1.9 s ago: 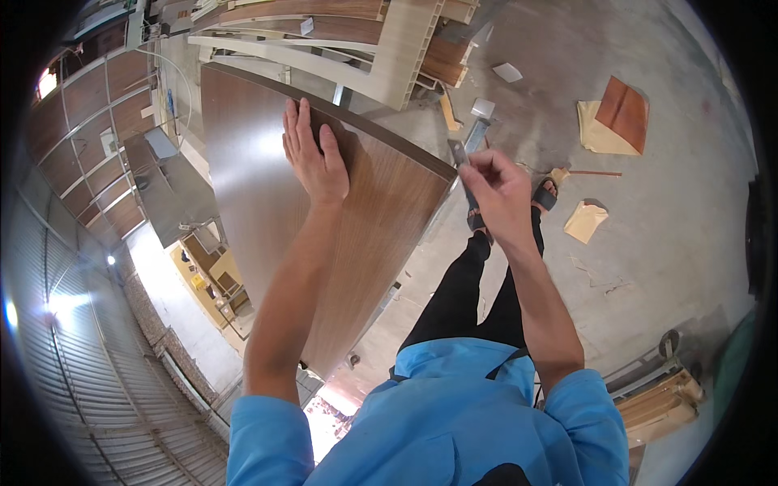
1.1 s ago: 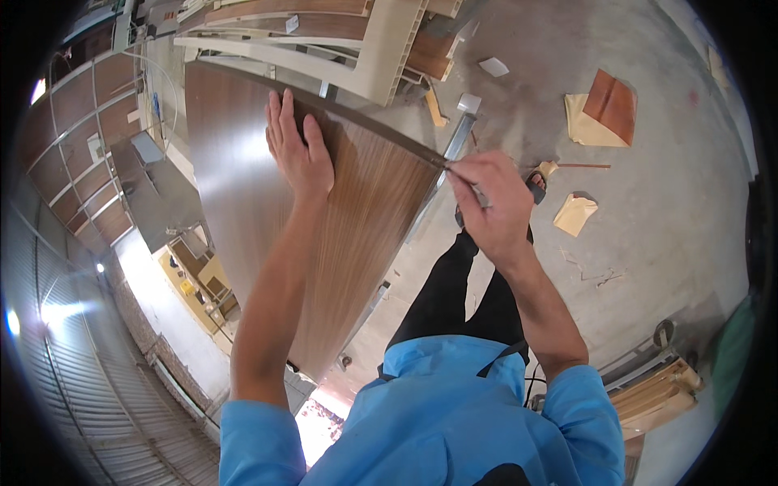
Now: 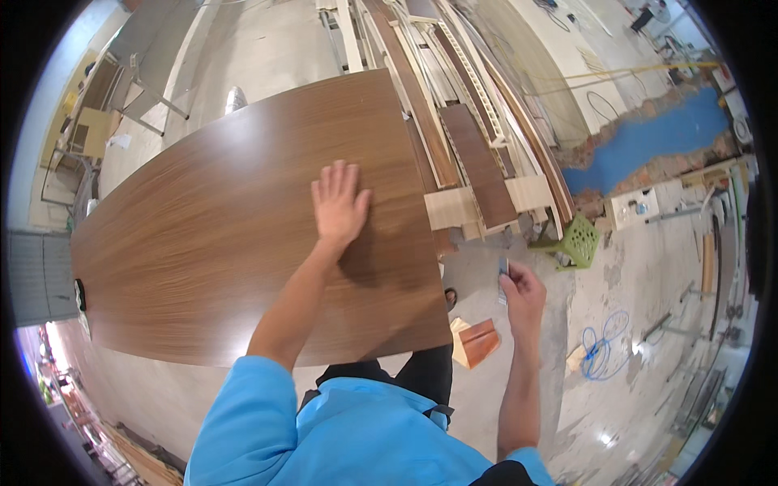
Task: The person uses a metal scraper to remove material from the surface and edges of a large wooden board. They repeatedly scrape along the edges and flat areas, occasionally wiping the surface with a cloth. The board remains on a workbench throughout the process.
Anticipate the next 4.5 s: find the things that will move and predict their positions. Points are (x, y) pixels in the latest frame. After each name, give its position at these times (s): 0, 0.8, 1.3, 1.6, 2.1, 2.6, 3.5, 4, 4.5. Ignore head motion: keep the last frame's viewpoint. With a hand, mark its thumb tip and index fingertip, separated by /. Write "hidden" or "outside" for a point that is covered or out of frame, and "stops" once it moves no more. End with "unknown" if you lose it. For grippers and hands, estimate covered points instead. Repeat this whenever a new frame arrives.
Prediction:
small metal scraper blade: (503, 275) (384, 75) (386, 67) (389, 73) (390, 88) (401, 116) (417, 149) (418, 164) (414, 149)
left hand: (366, 191)/(350, 166) (329, 196)/(316, 172) (331, 198)/(317, 173) (330, 199)/(316, 173) (332, 195)/(318, 171) (332, 190)/(319, 167) stops
right hand: (503, 277)/(503, 266) (388, 71)/(384, 69) (397, 76)/(390, 75) (401, 83)/(393, 83) (403, 94)/(393, 93) (415, 121)/(405, 119) (430, 164)/(421, 156) (426, 169)/(416, 165) (420, 153)/(413, 148)

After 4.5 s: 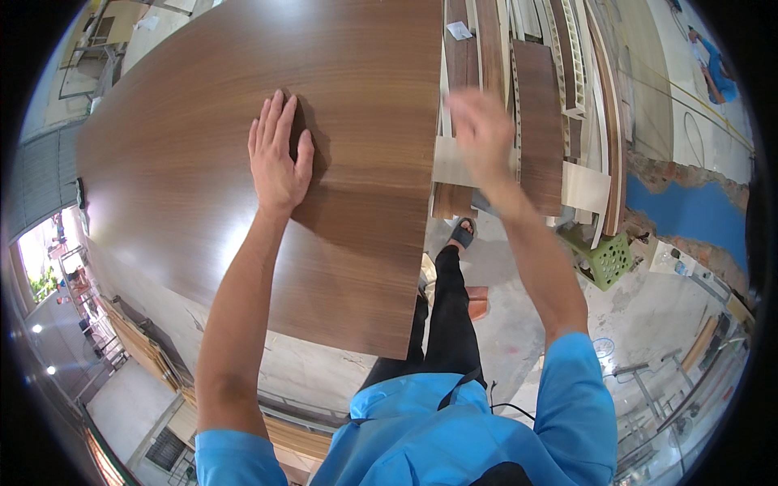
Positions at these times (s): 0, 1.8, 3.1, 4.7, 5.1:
small metal scraper blade: (447, 98) (436, 48) (418, 221) (404, 335) (414, 287)
left hand: (304, 130)/(293, 95) (304, 152)/(292, 112) (308, 129)/(295, 96) (326, 171)/(298, 137) (318, 170)/(294, 138)
right hand: (457, 107)/(445, 98) (450, 27)/(432, 26) (442, 235)/(423, 226) (418, 346)/(407, 339) (436, 301)/(418, 300)

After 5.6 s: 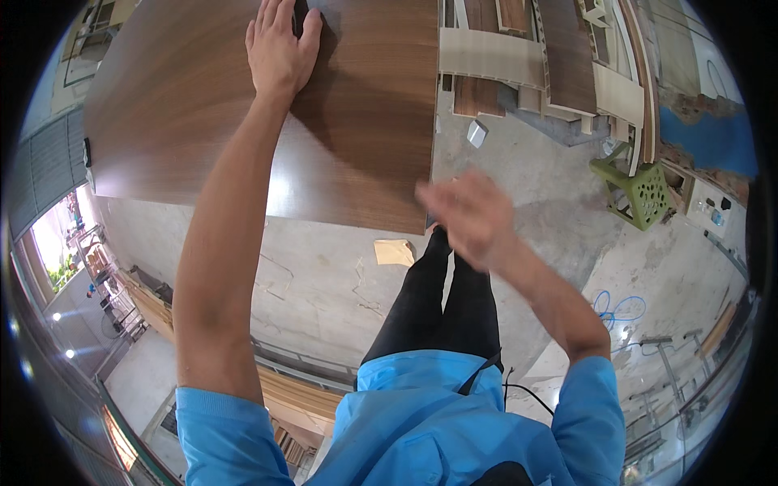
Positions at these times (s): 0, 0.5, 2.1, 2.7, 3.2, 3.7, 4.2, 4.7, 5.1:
small metal scraper blade: (421, 191) (424, 183) (505, 206) (552, 131) (433, 45) (429, 113) (425, 180) (414, 227) (426, 198)
right hand: (433, 187)/(414, 179) (452, 160)/(431, 151) (501, 209)/(501, 197) (543, 128)/(542, 124) (454, 60)/(439, 46) (450, 135)/(437, 118) (443, 201)/(429, 186) (433, 240)/(415, 228) (447, 217)/(431, 209)

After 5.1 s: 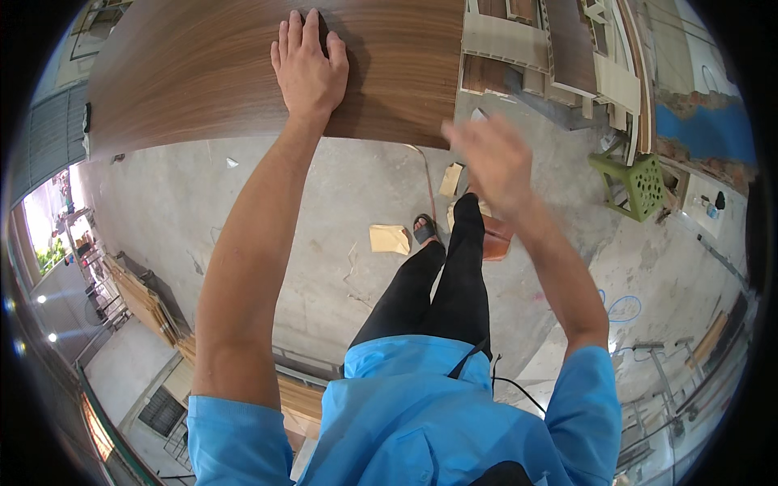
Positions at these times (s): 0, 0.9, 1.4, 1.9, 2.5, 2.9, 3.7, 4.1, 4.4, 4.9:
small metal scraper blade: (446, 128) (468, 122) (427, 197) (436, 187) (493, 26) (459, 7) outside outside outside outside
left hand: (333, 33)/(310, 10) (326, 34)/(307, 11) (320, 39)/(302, 16) (345, 46)/(321, 18) outside outside outside outside stops
right hand: (466, 150)/(452, 138) (469, 118)/(465, 106) (453, 184)/(444, 177) (445, 198)/(434, 184) (493, 40)/(494, 31) (467, 6)/outside outside outside outside outside

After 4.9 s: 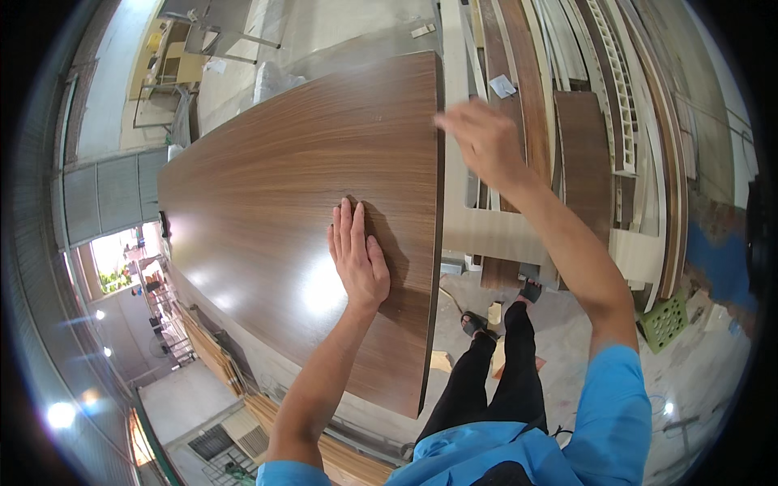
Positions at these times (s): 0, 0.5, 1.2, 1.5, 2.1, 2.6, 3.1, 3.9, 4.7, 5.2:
small metal scraper blade: (438, 119) (434, 72) (441, 188) (438, 102) (449, 246) (450, 177) (442, 55) (436, 44) (459, 53) (439, 43)
right hand: (447, 104)/(433, 101) (455, 78)/(438, 77) (453, 177)/(443, 174) (459, 129)/(445, 122) (461, 232)/(447, 229) (463, 165)/(450, 162) (455, 67)/(441, 64) (454, 51)/(441, 47) (459, 44)/(452, 41) (459, 53)/(446, 51)

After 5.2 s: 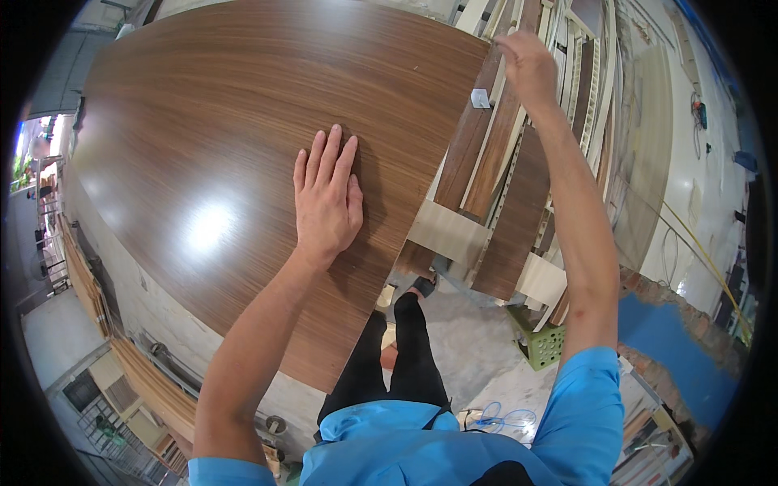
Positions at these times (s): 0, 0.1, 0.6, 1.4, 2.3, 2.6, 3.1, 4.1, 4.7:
small metal scraper blade: (495, 41) (486, 62) (412, 232) (456, 297) (441, 295) (404, 231) (388, 305) (353, 342) (313, 403)
left hand: (349, 177)/(351, 137) (349, 177)/(351, 137) (350, 175)/(347, 135) (422, 216)/(434, 182) (337, 354)/(357, 336) (295, 378)/(311, 370) (273, 296)/(270, 263) (268, 287)/(268, 263) (263, 283)/(264, 256)
right hand: (504, 58)/(496, 50) (495, 77)/(485, 69) (429, 250)/(423, 243) (454, 304)/(456, 297) (443, 302)/(448, 294) (413, 243)/(412, 238) (387, 322)/(381, 314) (360, 363)/(347, 358) (327, 394)/(322, 396)

